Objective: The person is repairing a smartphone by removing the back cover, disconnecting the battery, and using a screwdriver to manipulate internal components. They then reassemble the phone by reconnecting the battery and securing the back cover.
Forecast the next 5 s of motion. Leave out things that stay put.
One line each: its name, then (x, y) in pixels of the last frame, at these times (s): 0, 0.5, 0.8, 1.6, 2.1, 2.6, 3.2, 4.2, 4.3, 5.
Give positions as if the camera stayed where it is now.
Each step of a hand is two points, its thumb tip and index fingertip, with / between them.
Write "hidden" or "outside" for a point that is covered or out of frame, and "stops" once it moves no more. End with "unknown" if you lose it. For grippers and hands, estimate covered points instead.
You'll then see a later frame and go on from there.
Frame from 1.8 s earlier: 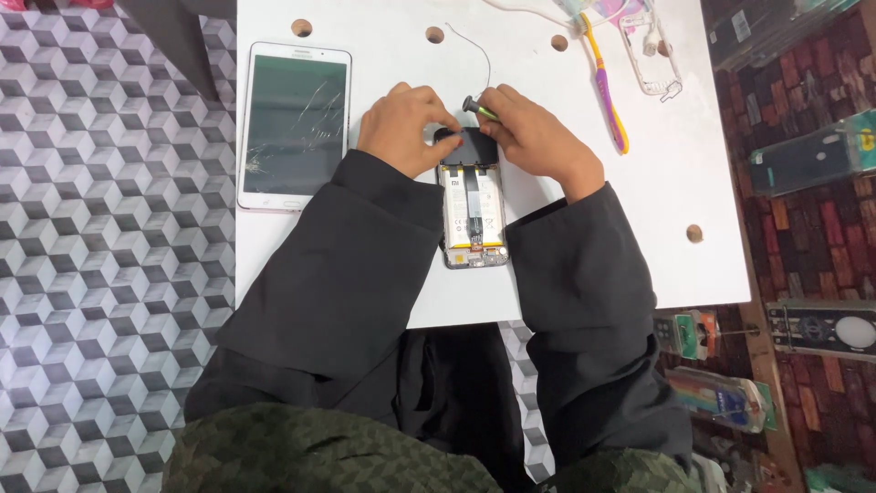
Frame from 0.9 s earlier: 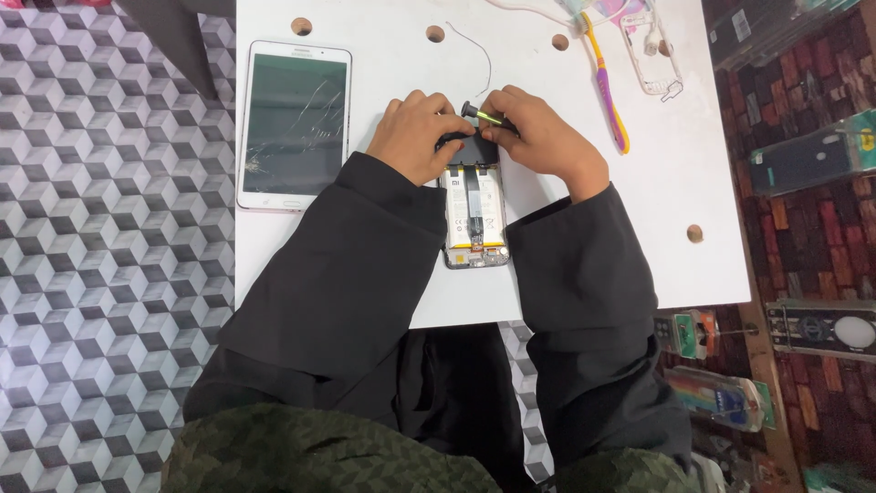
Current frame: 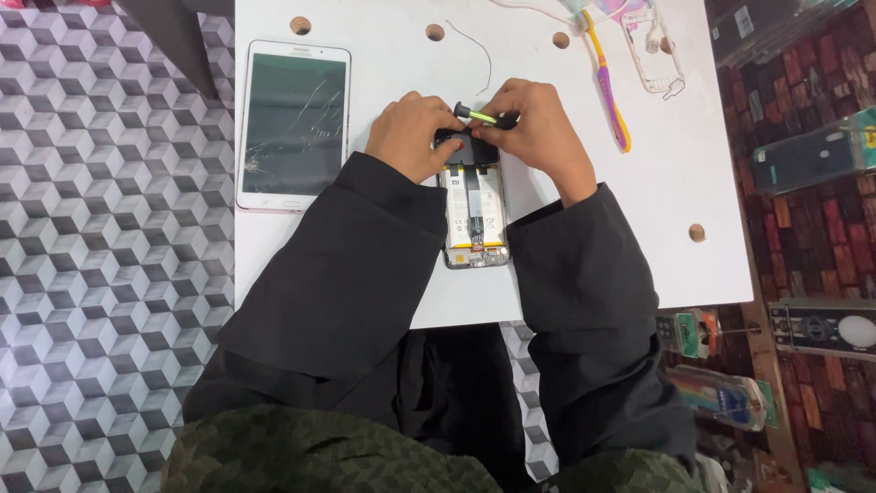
black and green precision screwdriver: (489, 118) (477, 122) (471, 132) (488, 85) (482, 88) (479, 89) (480, 89) (481, 99) (482, 100) (456, 99)
left hand: (459, 145)/(460, 129) (449, 141)/(450, 126) (445, 141)/(441, 124) (446, 142)/(446, 125) (446, 142)/(447, 127) (445, 142)/(446, 127) (445, 143)/(447, 129) (445, 141)/(445, 126) (445, 142)/(445, 127) (460, 165)/(455, 130)
right hand: (477, 133)/(477, 115) (473, 138)/(473, 126) (467, 146)/(469, 134) (484, 79)/(506, 33) (475, 85)/(494, 41) (473, 86)/(491, 44) (474, 86)/(493, 42) (469, 101)/(499, 56) (467, 104)/(499, 54) (459, 115)/(467, 62)

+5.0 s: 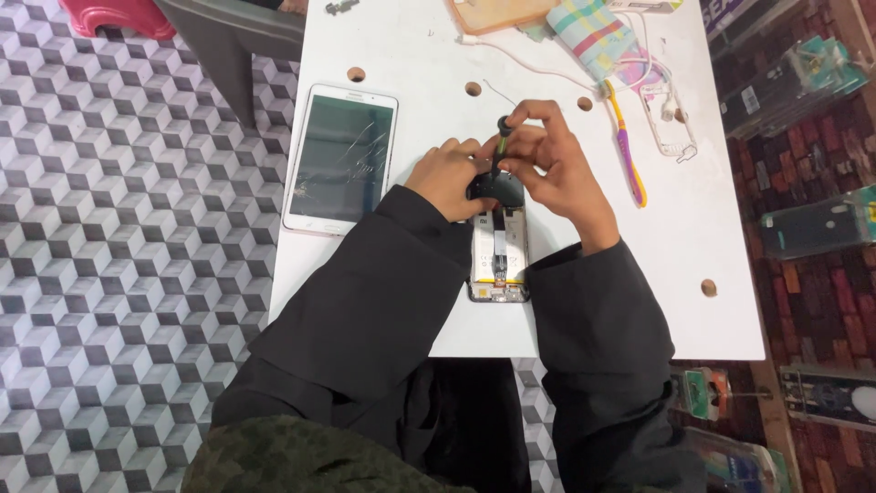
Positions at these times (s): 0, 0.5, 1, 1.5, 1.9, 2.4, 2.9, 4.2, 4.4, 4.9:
black and green precision screwdriver: (500, 151) (508, 141) (505, 140) (517, 137) (502, 145) (519, 153) (522, 157) (514, 146) (515, 148) (506, 146)
left hand: (491, 208)/(489, 176) (491, 207)/(482, 171) (484, 210)/(480, 174) (475, 204)/(480, 175) (475, 210)/(469, 188) (480, 211)/(477, 189) (496, 189)/(486, 185) (481, 198)/(482, 185) (485, 195)/(482, 183) (483, 198)/(483, 173)
right hand: (500, 165)/(514, 120) (501, 152)/(524, 104) (493, 157)/(519, 107) (491, 151)/(535, 99) (500, 153)/(516, 114) (536, 143)/(546, 128) (575, 129)/(569, 145) (498, 138)/(541, 113) (493, 148)/(545, 126) (509, 149)/(530, 114)

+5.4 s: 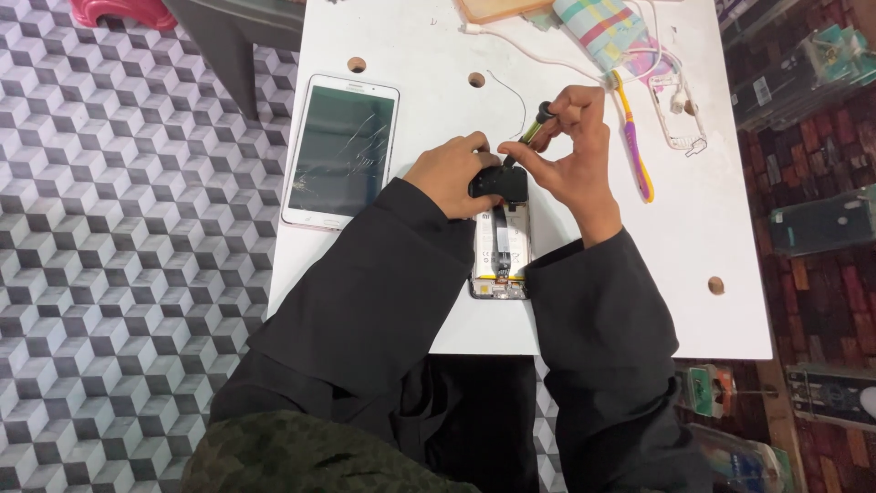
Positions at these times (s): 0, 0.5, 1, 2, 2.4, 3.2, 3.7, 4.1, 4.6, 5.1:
black and green precision screwdriver: (527, 137) (523, 133) (522, 136) (531, 144) (516, 157) (519, 161) (520, 159) (523, 155) (529, 143) (535, 131)
left hand: (497, 203)/(496, 170) (498, 200)/(491, 172) (483, 199)/(493, 166) (489, 199)/(483, 177) (490, 195)/(481, 178) (502, 221)/(496, 166) (503, 210)/(499, 164) (504, 205)/(499, 167) (494, 200)/(489, 174) (505, 199)/(499, 162)
right hand: (503, 144)/(558, 106) (499, 143)/(547, 100) (501, 149)/(542, 108) (511, 173)/(499, 112) (499, 208)/(490, 134) (509, 204)/(488, 128) (510, 194)/(488, 130) (505, 196)/(494, 131) (510, 196)/(484, 129) (535, 140)/(524, 94)

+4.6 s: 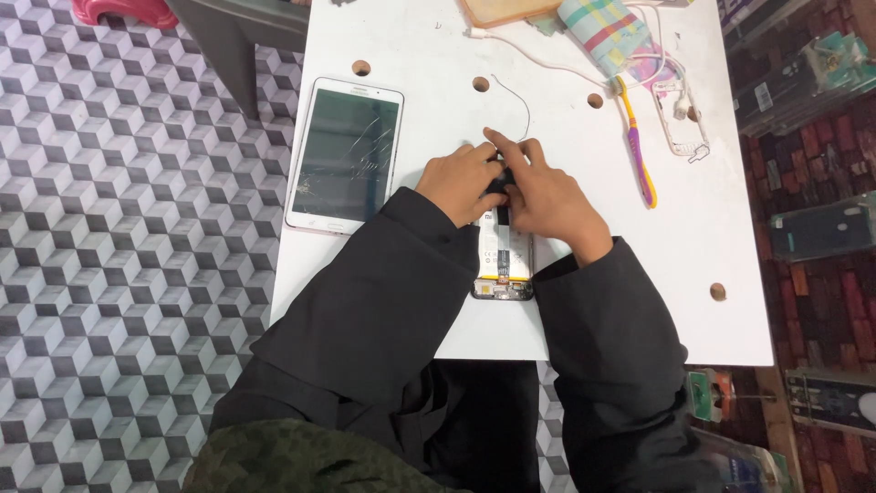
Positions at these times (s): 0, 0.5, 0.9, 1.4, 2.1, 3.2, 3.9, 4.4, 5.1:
black and green precision screwdriver: (534, 148) (540, 135) (552, 121) (537, 136) (530, 140) (536, 149) (532, 146) stops
left hand: (498, 203)/(494, 177) (510, 203)/(503, 166) (510, 202)/(506, 167) (508, 203)/(500, 175) (507, 200)/(496, 172) (496, 186)/(499, 178) (498, 205)/(509, 143) (497, 202)/(501, 144) (497, 203)/(497, 157)
right hand: (514, 200)/(489, 133) (540, 144)/(529, 98) (547, 122)/(554, 89) (539, 127)/(561, 101) (532, 130)/(555, 103) (532, 149)/(561, 119) (515, 149)/(552, 122) (513, 151)/(551, 119) (525, 147)/(554, 114)

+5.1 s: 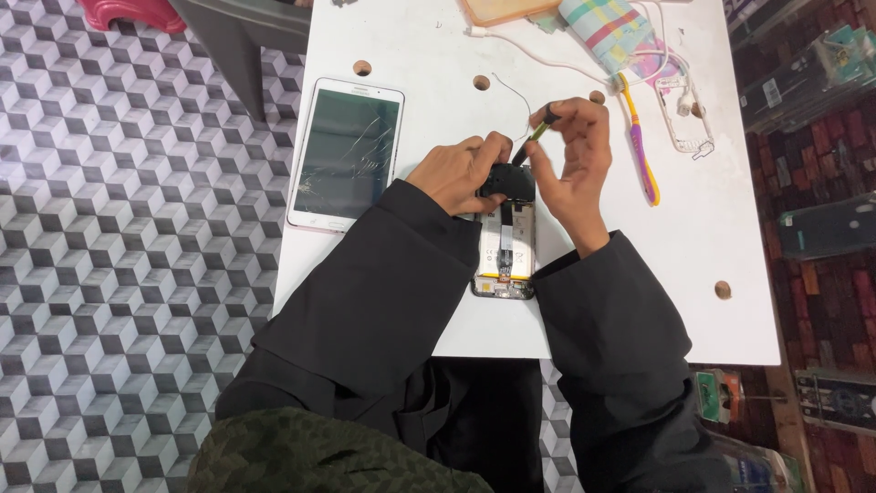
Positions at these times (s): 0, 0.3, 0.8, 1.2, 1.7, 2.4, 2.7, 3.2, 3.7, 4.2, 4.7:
black and green precision screwdriver: (531, 141) (537, 137) (601, 116) (560, 147) (552, 152) (550, 149) (544, 148) (573, 132) (535, 150) (525, 157) (517, 165)
black motherboard cover plate: (508, 182) (509, 184) (513, 177) (510, 158) (515, 153) (518, 148) (520, 151) (541, 126) (503, 133) (493, 124) (482, 129)
left hand: (499, 201)/(499, 154) (504, 200)/(499, 156) (505, 198)/(499, 154) (504, 179)/(496, 142) (499, 178)/(501, 141) (484, 151)/(488, 148) (486, 154)/(489, 144) (479, 144)/(479, 137) (480, 145)/(468, 139) stops
right hand: (527, 144)/(556, 110) (535, 135)/(560, 106) (608, 99)/(639, 68) (524, 141)/(541, 106) (515, 162)/(524, 106) (510, 159)/(521, 108) (507, 163)/(515, 110) (540, 134)/(553, 104) (525, 158)/(500, 136) (526, 166)/(494, 136) (521, 173)/(480, 156)

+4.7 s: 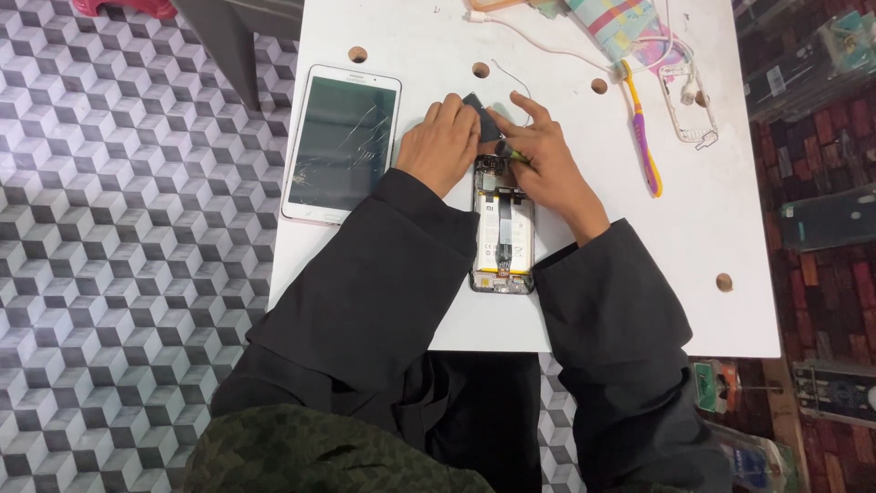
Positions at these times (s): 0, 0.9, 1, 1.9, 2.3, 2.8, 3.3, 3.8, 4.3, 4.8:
black and green precision screwdriver: (516, 156) (535, 137) (539, 132) (549, 139) (548, 128) (553, 127) (565, 130) (561, 127) (555, 128) (556, 134)
opened smartphone with exposed battery: (504, 225) (504, 225) (504, 225) (503, 218) (500, 205) (499, 204) (499, 202) (510, 170) (512, 140) (508, 140)
black motherboard cover plate: (479, 119) (472, 141) (475, 141) (441, 115) stops
left hand: (475, 133)/(468, 129) (466, 132)/(462, 129) (470, 138)/(465, 139) (496, 183)/(491, 156) (490, 165)/(488, 160) (499, 172)/(492, 154) (499, 238)/(502, 169) (514, 222)/(518, 159) (507, 187)/(509, 166) (499, 188)/(511, 166)
right hand: (519, 165)/(478, 147) (543, 146)/(510, 124) (548, 138)/(517, 108) (554, 102)/(541, 107) (563, 98)/(558, 102) (570, 93)/(567, 103) (583, 86)/(569, 98) (575, 88)/(567, 93) (558, 95)/(559, 95) (553, 114)/(568, 99)

